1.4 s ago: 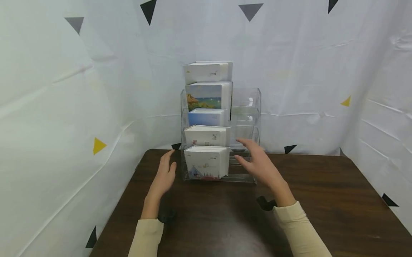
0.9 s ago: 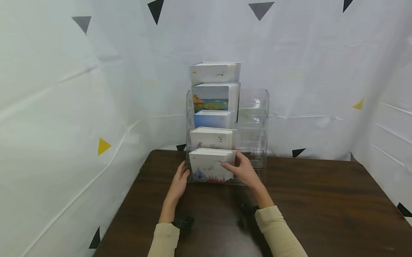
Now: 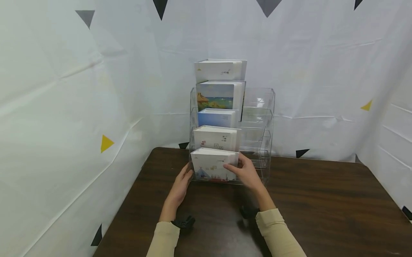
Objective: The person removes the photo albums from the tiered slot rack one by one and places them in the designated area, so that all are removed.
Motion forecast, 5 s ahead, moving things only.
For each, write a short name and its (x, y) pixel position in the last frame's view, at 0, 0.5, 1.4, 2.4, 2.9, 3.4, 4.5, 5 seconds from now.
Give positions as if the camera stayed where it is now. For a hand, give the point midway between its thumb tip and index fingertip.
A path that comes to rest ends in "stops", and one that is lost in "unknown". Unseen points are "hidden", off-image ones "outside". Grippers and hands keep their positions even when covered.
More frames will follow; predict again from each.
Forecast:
white album with blue tent illustration: (214, 166) (219, 162) (273, 152) (296, 169) (292, 173) hidden (278, 174) (278, 174)
right hand: (225, 158) (231, 154) (289, 143) (307, 154) (302, 160) unknown

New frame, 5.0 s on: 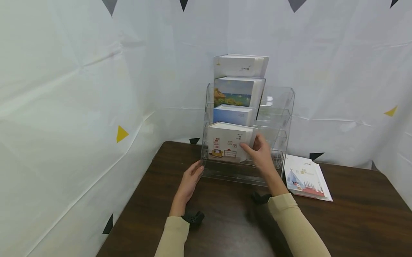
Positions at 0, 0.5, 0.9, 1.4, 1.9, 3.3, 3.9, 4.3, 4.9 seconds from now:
white album with yellow and red furniture illustration: (230, 143) (230, 143) (234, 137) (266, 137) (307, 151) hidden hidden (353, 183) (353, 183)
right hand: (243, 138) (241, 138) (249, 134) (281, 133) (323, 141) unknown

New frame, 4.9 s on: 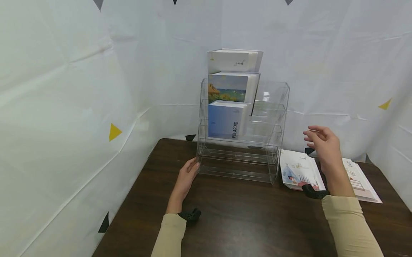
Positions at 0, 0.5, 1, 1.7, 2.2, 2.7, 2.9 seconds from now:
blue Polaroid album: (226, 121) (226, 121) (226, 121) (224, 120) (222, 118) (217, 114) (216, 113)
right hand: (304, 128) (266, 122) (246, 118) (238, 119) (237, 116) (232, 111) (231, 111)

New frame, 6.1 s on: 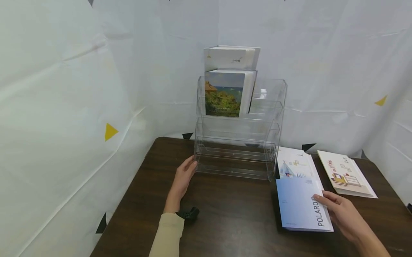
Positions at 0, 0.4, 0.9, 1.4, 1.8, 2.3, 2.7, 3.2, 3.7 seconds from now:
right hand: (311, 189) (316, 192) (317, 201) (319, 200) (315, 188) (290, 159) (268, 124) (253, 99) (247, 92)

